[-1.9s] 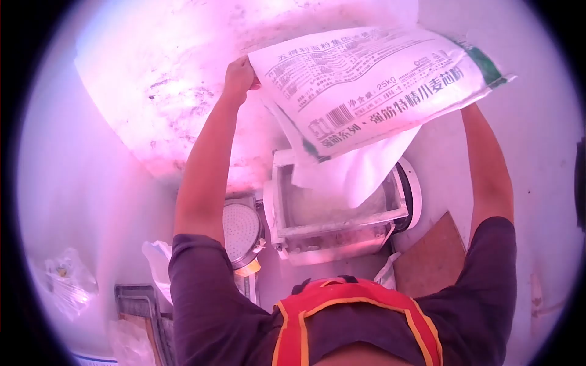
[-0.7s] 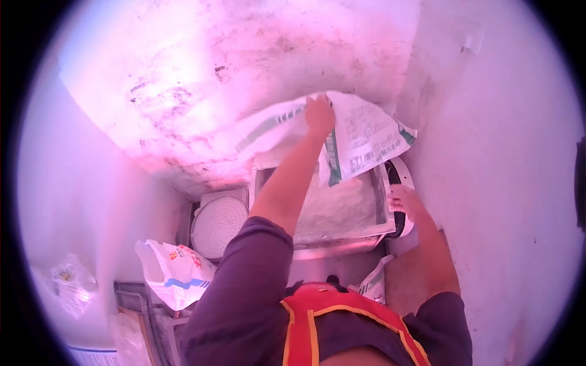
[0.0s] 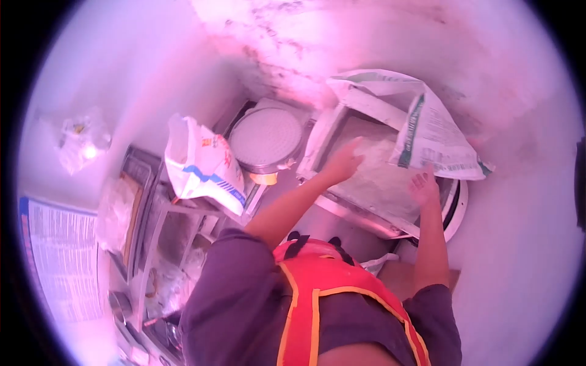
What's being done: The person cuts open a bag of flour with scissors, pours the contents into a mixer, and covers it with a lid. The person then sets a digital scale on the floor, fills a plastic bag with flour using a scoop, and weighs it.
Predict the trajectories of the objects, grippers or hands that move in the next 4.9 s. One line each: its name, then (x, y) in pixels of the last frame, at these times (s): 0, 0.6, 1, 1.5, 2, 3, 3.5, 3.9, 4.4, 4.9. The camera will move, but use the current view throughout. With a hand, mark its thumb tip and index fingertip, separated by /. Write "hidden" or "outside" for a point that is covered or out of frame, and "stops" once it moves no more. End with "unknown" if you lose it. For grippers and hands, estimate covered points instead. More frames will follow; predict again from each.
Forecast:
round perforated metal steamer pan (lid): (266, 139) (266, 139) (266, 139) (266, 139) (265, 139) (261, 76) (400, 129) (427, 146) (426, 150) (433, 148)
left hand: (360, 157)/(357, 138) (216, 213)/(214, 210) (208, 225)/(211, 225) (222, 299)/(221, 302) (222, 288)/(226, 291) (212, 242)/(216, 243) (221, 240)/(224, 240) (240, 224)/(242, 225) (240, 229)/(243, 231) (217, 222)/(222, 224)
right hand: (430, 167)/(421, 172) (415, 169)/(415, 170) (287, 152)/(296, 145) (282, 156)/(288, 160) (285, 156)/(288, 160) (303, 122)/(306, 123) (439, 206)/(440, 206) (462, 214)/(462, 215) (465, 203)/(459, 208) (370, 145)/(383, 125)

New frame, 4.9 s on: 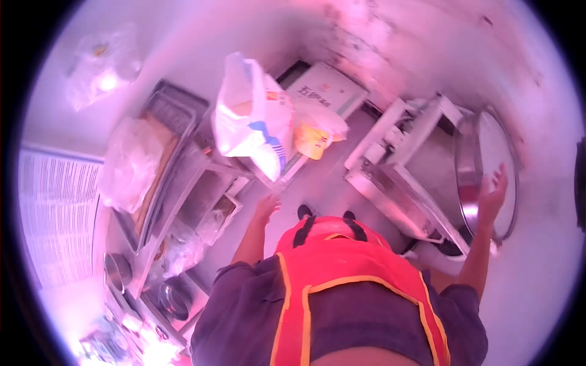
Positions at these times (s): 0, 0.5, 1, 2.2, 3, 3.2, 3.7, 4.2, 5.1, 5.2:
left hand: (276, 196)/(279, 198) (244, 252)/(245, 251) (253, 269)/(255, 273) (200, 325)/(198, 324) outside outside outside outside outside outside
right hand: (489, 178)/(502, 166) (347, 163)/(340, 144) (281, 167)/(275, 162) (208, 318)/(210, 316) (215, 354)/(217, 354) (219, 360)/(222, 360) outside outside (218, 365)/(218, 363) outside

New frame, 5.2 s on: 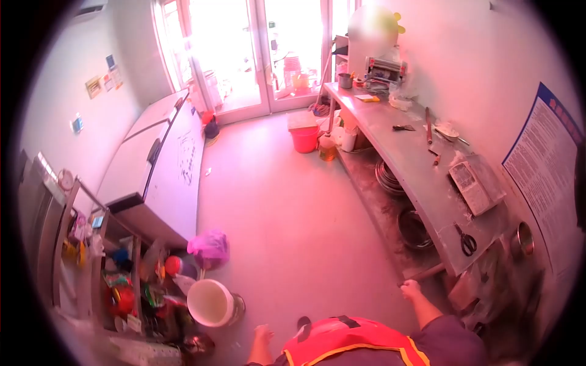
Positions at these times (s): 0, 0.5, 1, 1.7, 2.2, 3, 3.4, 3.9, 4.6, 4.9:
digital scale with steel platform: (476, 185) (476, 185) (476, 185) (476, 185) (479, 183) (498, 239) (496, 293) (484, 318) (499, 279) (476, 240)
left hand: (265, 325)/(266, 326) (287, 278)/(288, 281) (329, 253)/(328, 255) (452, 162)/(451, 164) (464, 164)/(465, 166) (484, 202)/(483, 203) (489, 258)/(490, 260) (485, 287)/(486, 288) (482, 258)/(482, 257) (450, 220)/(450, 221)
right hand: (403, 288)/(403, 285) (454, 270)/(460, 270) (474, 222)/(484, 224) (490, 212)/(487, 215) unknown

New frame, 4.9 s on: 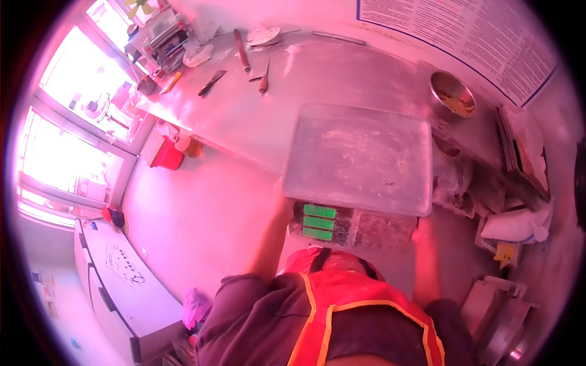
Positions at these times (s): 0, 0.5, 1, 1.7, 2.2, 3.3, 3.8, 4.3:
digital scale with steel platform: (359, 176) (276, 230) (312, 293) (318, 266) (316, 258) stops
left hand: (295, 184)/(298, 183) (247, 293)/(250, 290) (307, 335)/(304, 333) (318, 292)/(317, 293) (315, 283)/(314, 283) (327, 298)/(330, 299) (354, 297)/(341, 302) (494, 243)/(497, 232)

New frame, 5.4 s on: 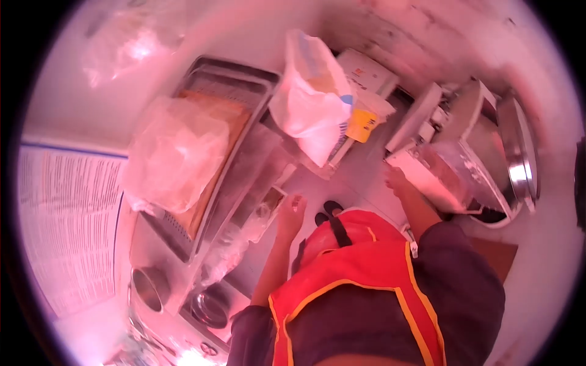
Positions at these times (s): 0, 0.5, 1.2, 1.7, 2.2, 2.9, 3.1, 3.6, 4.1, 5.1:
brown wooden board: (496, 256) (496, 256) (496, 256) (487, 293) (473, 313) (434, 336) (436, 342) (420, 345) (397, 357) (439, 330)
partly filled white flour bag with green logo: hidden (416, 253) (416, 253) (416, 253) (416, 253) (431, 255) (433, 257) (433, 261) (430, 265) (439, 237)
left hand: (304, 201)/(302, 194) (370, 203)/(369, 197) (420, 252)/(418, 247) (446, 258)/(444, 254) (440, 236)/(435, 233) (447, 245)/(442, 243) (449, 248)/(444, 246) (460, 250)/(454, 250) (451, 255)/(446, 255) (462, 220)/(458, 221)
right hand: (384, 174)/(385, 172) (403, 258)/(404, 262) (477, 322)/(485, 326) (476, 306)/(476, 307) (462, 362)/(458, 365) outside outside outside outside outside

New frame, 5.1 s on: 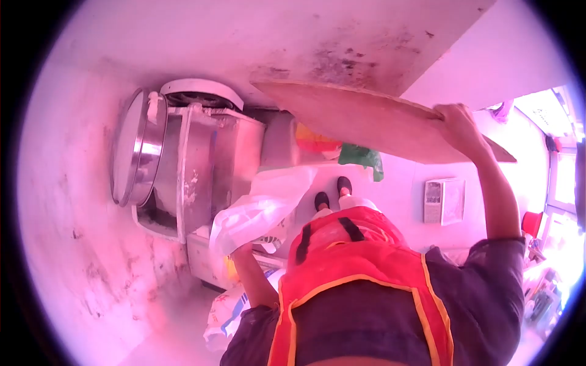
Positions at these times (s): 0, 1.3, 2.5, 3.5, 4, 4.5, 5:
brown wooden board: (375, 121) (341, 107) stops
partly filled white flour bag with green logo: (264, 206) (292, 219) (469, 236) (491, 225) (493, 219) (494, 222) (493, 224)
left hand: (226, 222)/(232, 215) (268, 247)/(269, 238) (493, 230)/(492, 224) (510, 196)/(507, 198) (519, 185)/(512, 181) (522, 206)/(517, 195) (511, 215)/(509, 212)
right hand: (438, 120)/(437, 117) (351, 185)/(346, 180) (497, 297)/(498, 294) (514, 261)/(512, 260) (513, 257)/(509, 257) (518, 252)/(513, 256) (518, 258)/(517, 259)

